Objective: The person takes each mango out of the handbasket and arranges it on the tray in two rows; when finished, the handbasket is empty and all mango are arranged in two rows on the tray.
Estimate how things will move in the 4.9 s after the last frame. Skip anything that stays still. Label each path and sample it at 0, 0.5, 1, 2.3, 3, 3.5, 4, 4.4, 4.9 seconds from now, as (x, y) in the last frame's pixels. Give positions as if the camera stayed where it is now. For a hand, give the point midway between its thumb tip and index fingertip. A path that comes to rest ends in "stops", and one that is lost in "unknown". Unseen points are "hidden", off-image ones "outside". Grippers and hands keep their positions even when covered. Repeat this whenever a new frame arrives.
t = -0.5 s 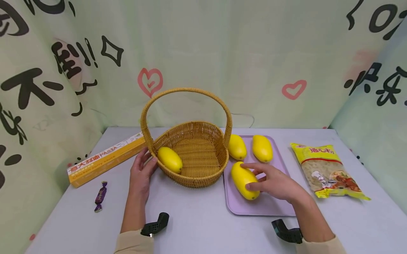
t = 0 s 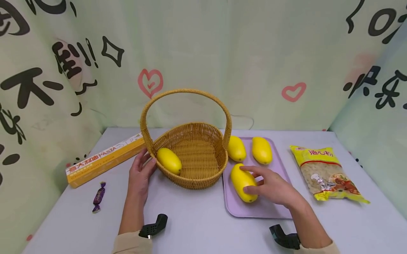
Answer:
right hand: (245, 179) (244, 180) (244, 181) (246, 168) (230, 152) (208, 143) (187, 141) (178, 145) (172, 153)

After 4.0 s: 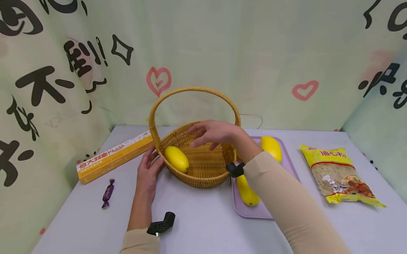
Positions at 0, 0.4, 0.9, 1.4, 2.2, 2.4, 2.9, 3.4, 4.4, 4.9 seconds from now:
yellow mango: (176, 159) (176, 159) (177, 159) (179, 162) (181, 154) (185, 154) (198, 153) (216, 152) (258, 163) (279, 169)
right hand: (194, 140) (186, 144) (179, 151) (181, 156) (184, 146) (188, 146) (201, 145) (220, 144) (262, 153) (282, 160)

